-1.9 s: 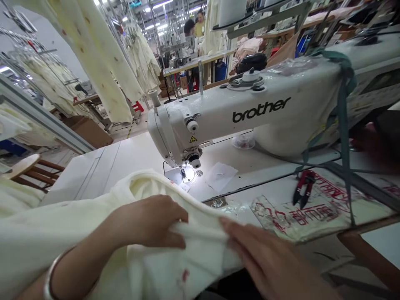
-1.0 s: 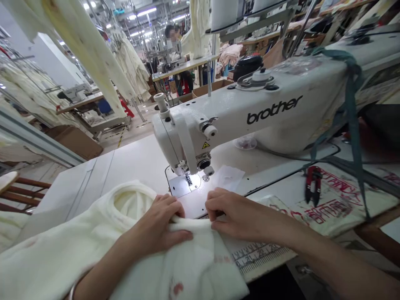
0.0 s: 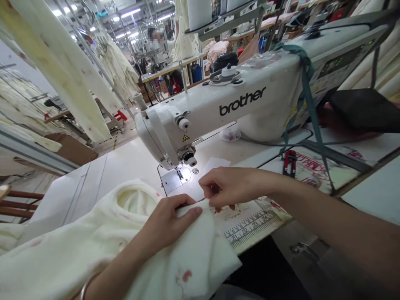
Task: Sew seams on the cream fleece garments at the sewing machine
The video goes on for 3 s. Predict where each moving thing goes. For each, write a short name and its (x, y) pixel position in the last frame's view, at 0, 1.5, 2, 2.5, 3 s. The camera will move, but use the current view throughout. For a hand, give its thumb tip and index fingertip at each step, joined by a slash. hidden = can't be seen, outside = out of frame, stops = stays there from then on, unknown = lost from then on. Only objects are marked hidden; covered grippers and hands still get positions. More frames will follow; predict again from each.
cream fleece garment with pink print: (125, 242) hidden (120, 225) (118, 232) (119, 225)

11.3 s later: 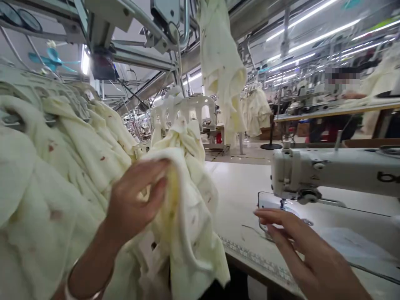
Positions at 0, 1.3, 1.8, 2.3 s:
cream fleece garment with pink print: (184, 208) (200, 179) (214, 204) (233, 195)
right hand: (274, 234)/(261, 221) outside/(287, 267) (331, 265)/(326, 268) unknown

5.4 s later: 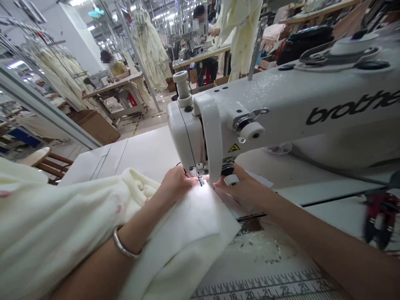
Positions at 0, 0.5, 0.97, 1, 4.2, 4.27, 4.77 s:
cream fleece garment with pink print: (112, 221) (111, 221) (111, 226) (111, 227) outside stops
right hand: (215, 175)/(213, 177) (221, 212)/(212, 219) (233, 195)/(225, 208) (233, 195)/(225, 208) unknown

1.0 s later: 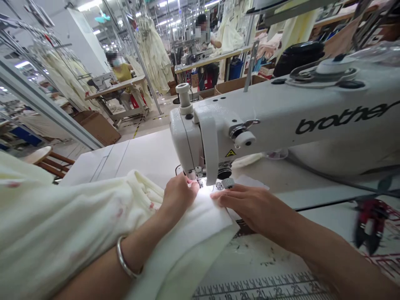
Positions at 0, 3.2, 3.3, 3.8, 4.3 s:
cream fleece garment with pink print: (112, 225) outside stops

